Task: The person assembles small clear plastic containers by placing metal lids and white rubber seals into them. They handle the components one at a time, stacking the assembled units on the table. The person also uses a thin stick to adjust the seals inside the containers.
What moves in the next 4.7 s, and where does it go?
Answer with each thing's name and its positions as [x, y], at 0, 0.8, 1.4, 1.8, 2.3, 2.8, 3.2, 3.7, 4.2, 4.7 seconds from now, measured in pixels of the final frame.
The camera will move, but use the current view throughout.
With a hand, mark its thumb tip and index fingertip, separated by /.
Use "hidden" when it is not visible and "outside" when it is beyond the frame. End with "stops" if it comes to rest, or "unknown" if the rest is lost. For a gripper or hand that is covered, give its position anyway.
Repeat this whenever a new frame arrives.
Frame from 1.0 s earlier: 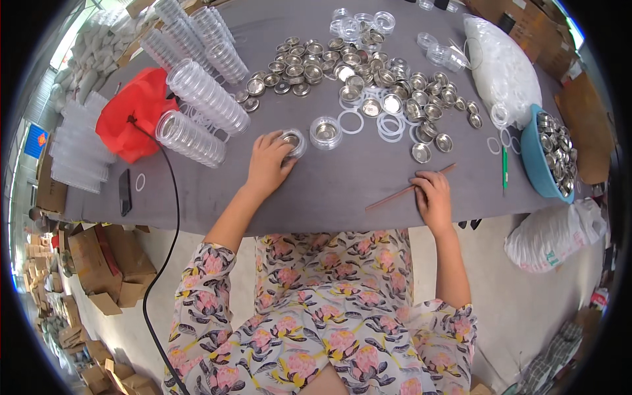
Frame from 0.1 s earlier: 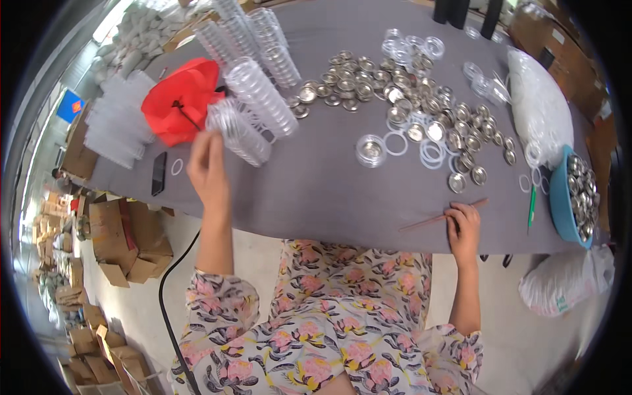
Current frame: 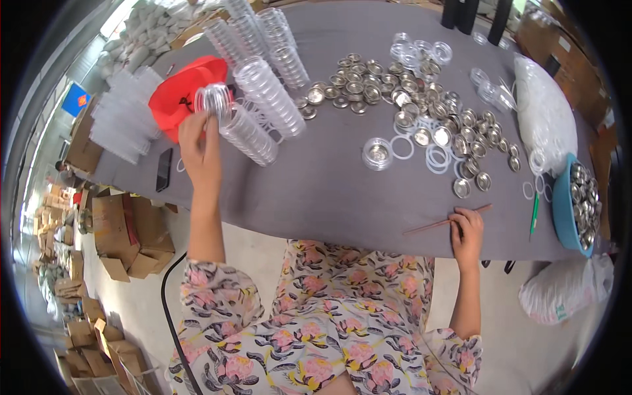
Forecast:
clear plastic container with metal insert: [213, 101] [221, 117] stops
clear plastic container with metal insert: [377, 153] [377, 154] [390, 211] [412, 203] [412, 203] [409, 205] stops
thin brown stick: [448, 219] [457, 218] [398, 188] [454, 205] [493, 224] [495, 228] [474, 201] [472, 186] [448, 147] [475, 169]
white rubber seal ring: [402, 147] [402, 147] [402, 147] [405, 153] [410, 185] [415, 203] [414, 204] stops
left hand: [216, 123]/[216, 116] [373, 173]/[377, 157] [368, 198]/[392, 199] [394, 170]/[396, 159] [388, 180]/[389, 177] [399, 203]/[397, 194] [407, 227]/[408, 188] [410, 230]/[409, 191] [411, 228]/[408, 189] [409, 227]/[405, 186]
right hand: [454, 223]/[454, 217] [467, 221]/[468, 214] [379, 231]/[403, 188] [433, 212]/[448, 204] [479, 207]/[464, 235] [511, 212]/[480, 233] [460, 185]/[440, 214] [455, 165]/[445, 202] [430, 147]/[431, 180] [455, 160]/[440, 186]

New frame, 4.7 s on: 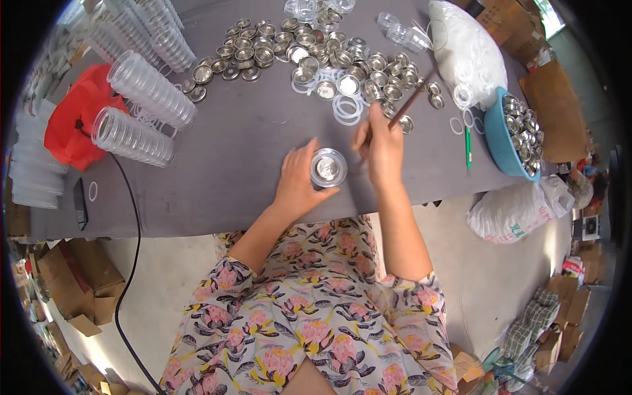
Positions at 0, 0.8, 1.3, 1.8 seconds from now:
clear plastic container with metal insert: [328, 168] [260, 159] [91, 125] [102, 122]
thin brown stick: [397, 117] [357, 173] [379, 173] [381, 176]
left hand: [333, 188]/[319, 146] [237, 170]/[253, 150] [100, 124]/[83, 105] [118, 124]/[103, 99]
right hand: [371, 110]/[358, 141] [329, 172]/[312, 170] [368, 166]/[347, 172] [369, 169]/[348, 175]

